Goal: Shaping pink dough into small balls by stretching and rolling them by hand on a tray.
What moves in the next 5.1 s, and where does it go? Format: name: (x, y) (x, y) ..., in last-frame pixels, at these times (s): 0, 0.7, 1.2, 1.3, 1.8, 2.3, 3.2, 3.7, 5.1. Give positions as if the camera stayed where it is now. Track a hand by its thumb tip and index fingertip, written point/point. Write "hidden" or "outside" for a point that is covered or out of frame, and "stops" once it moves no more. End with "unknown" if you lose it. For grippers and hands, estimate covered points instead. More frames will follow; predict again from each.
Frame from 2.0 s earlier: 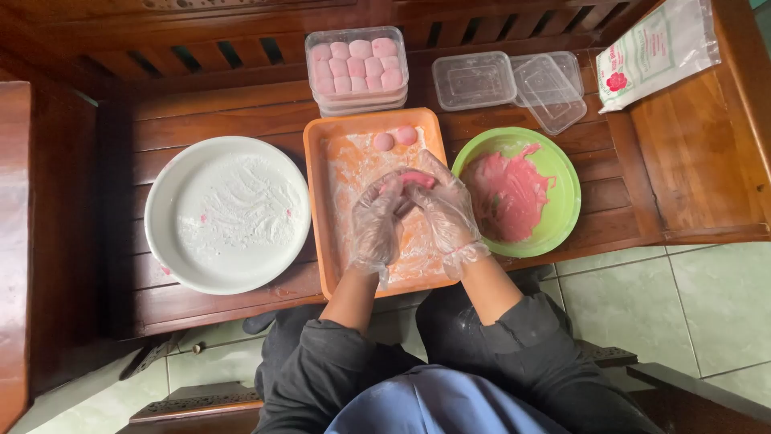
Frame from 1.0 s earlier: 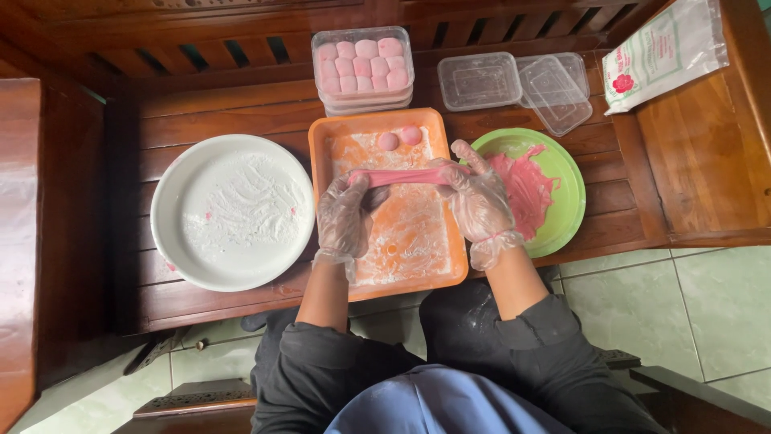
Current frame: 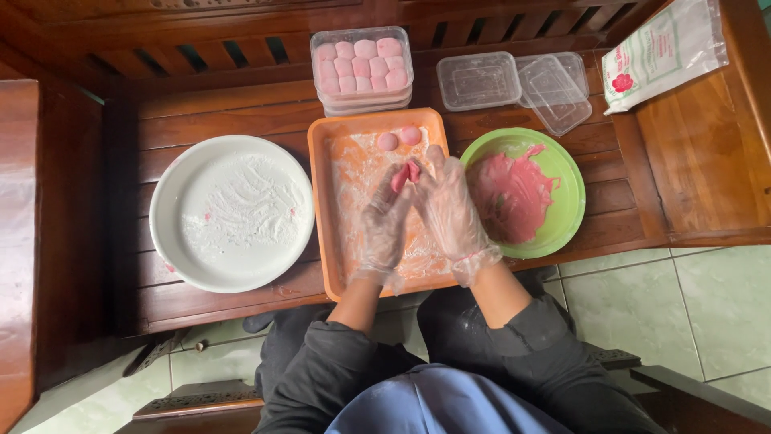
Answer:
piece of pink dough: (405, 175) (389, 184) (406, 185) (406, 183) (401, 178) (401, 168) (384, 186) (402, 187) (407, 171)
left hand: (412, 184)/(396, 162) (384, 181)/(380, 169) (407, 185)/(393, 171) (400, 183)/(386, 172) (364, 173)/(365, 172) (340, 173)/(349, 176) (397, 183)/(382, 173) (405, 180)/(399, 177) (356, 170)/(363, 177)
right hand: (404, 198)/(415, 175) (433, 180)/(409, 162) (413, 187)/(430, 158) (417, 184)/(435, 154) (446, 164)/(455, 146) (472, 144)/(450, 150) (390, 193)/(400, 167) (405, 186)/(421, 160) (457, 162)/(458, 145)

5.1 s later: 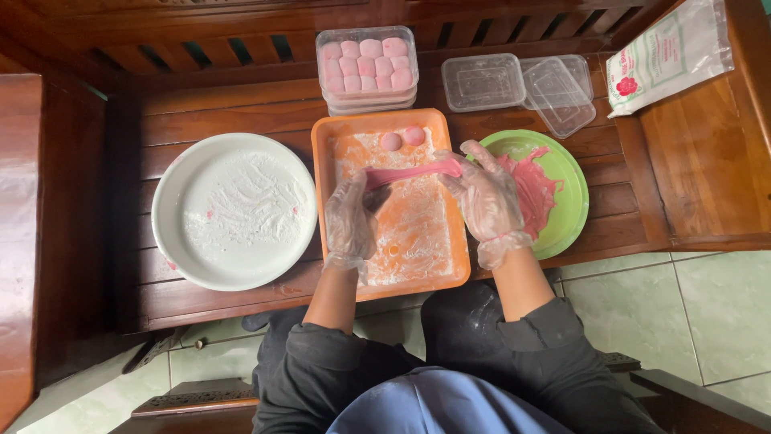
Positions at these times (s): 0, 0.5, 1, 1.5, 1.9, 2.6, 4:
piece of pink dough: (412, 171) (427, 191) (410, 185) (417, 185) (411, 182) (407, 172) (414, 186)
left hand: (361, 169)/(367, 176) (410, 178)/(418, 180) (400, 180)/(400, 176) (403, 187)/(393, 164) (384, 176)/(382, 173) (353, 172)/(356, 177) (404, 186)/(400, 177)
right hand: (462, 163)/(464, 145) (409, 188)/(426, 157) (404, 197)/(424, 139) (406, 187)/(431, 155) (432, 176)/(447, 150) (455, 163)/(449, 150) (408, 200)/(423, 161)

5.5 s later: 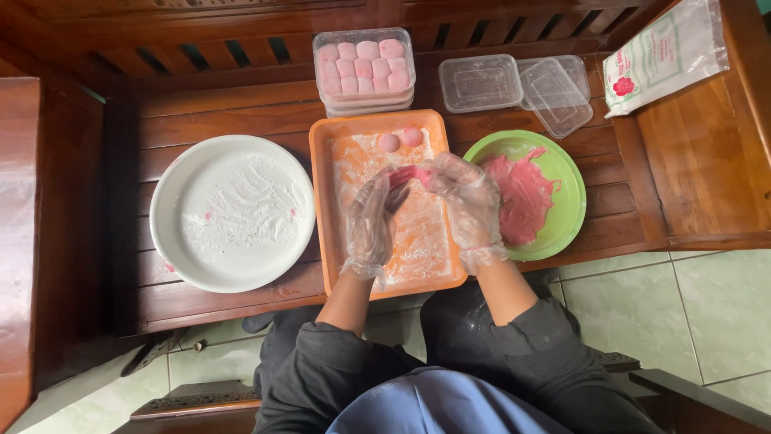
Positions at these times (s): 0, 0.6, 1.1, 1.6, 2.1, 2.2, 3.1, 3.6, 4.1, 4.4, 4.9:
piece of pink dough: (407, 175) (399, 189) (411, 185) (409, 182) (410, 174) (410, 173) (413, 190) (411, 188) (397, 186) (404, 183) (405, 185)
left hand: (383, 173)/(392, 165) (417, 188)/(403, 173) (407, 185)/(395, 170) (384, 177)/(382, 175) (353, 176)/(357, 184) (350, 176)/(354, 184) (419, 185)/(409, 171) (407, 186)/(396, 176) (378, 178)/(372, 171) (363, 177)/(363, 176) (373, 173)/(379, 173)
right hand: (425, 175)/(433, 156) (425, 177)/(427, 154) (403, 189)/(424, 153) (433, 175)/(451, 150) (457, 161)/(463, 145) (465, 158)/(465, 147) (402, 189)/(415, 173) (405, 198)/(421, 166) (429, 186)/(448, 154) (441, 169)/(446, 154) (415, 193)/(431, 146)

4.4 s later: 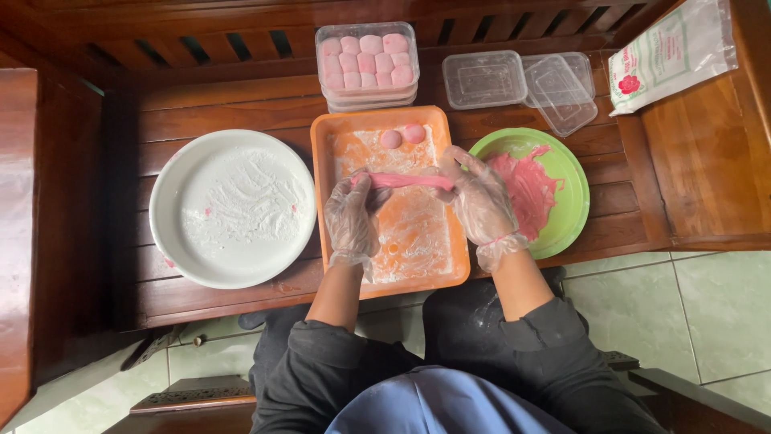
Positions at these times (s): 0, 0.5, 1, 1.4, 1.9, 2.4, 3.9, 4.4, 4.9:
piece of pink dough: (407, 181) (408, 183) (411, 190) (403, 182) (410, 193) (410, 195) hidden hidden (434, 216)
left hand: (365, 174)/(365, 173) (376, 170)/(382, 170) (422, 187)/(413, 172) (393, 178)/(393, 172) (402, 185)/(407, 168) (402, 191)/(371, 165) (423, 203)/(412, 175) (368, 203)/(385, 163) (433, 211)/(442, 172)
right hand: (444, 166)/(450, 151) (418, 191)/(436, 143) (407, 190)/(417, 160) (419, 192)/(436, 141) (412, 185)/(408, 161) (398, 193)/(394, 178) (400, 190)/(405, 149) (365, 209)/(373, 168) (426, 128)/(410, 115)

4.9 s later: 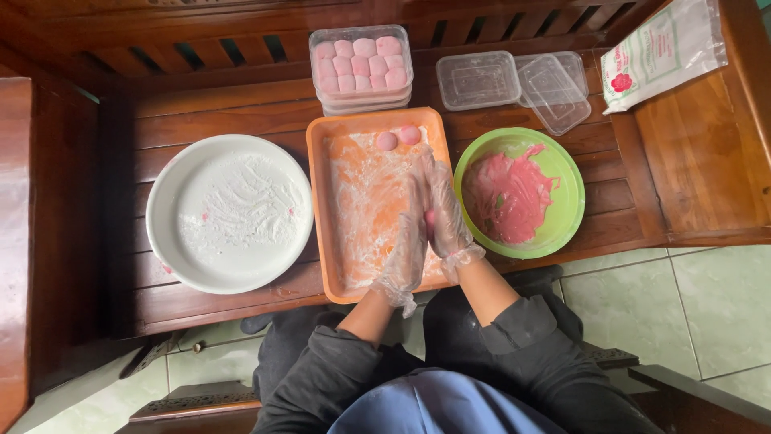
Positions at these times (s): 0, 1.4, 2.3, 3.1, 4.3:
piece of pink dough: (429, 217) (418, 224) (424, 212) (382, 230) (395, 218)
left hand: (428, 212)/(436, 173) (407, 191)/(412, 186) (422, 208)/(426, 168) (377, 183)/(375, 152) (395, 193)/(387, 179)
right hand: (418, 129)/(403, 116) (433, 172)/(413, 154) (406, 187)/(423, 149) (376, 237)/(371, 181) (430, 198)/(385, 174)

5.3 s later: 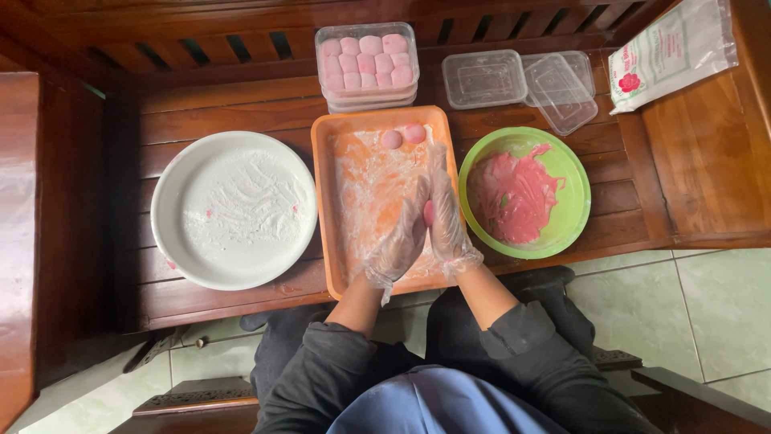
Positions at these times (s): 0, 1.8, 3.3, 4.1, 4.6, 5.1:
piece of pink dough: (428, 213) (414, 213) hidden (405, 206) (416, 210) (379, 217)
left hand: (426, 218)/(434, 188) (403, 194)/(410, 165) (386, 184)/(398, 165) (357, 181)/(378, 150) (409, 188)/(425, 197) (341, 177)/(345, 149)
right hand: (422, 184)/(433, 145) (394, 186)/(397, 150) (398, 198)/(403, 158) (399, 177)/(404, 154) (416, 173)/(423, 155) (376, 208)/(379, 182)

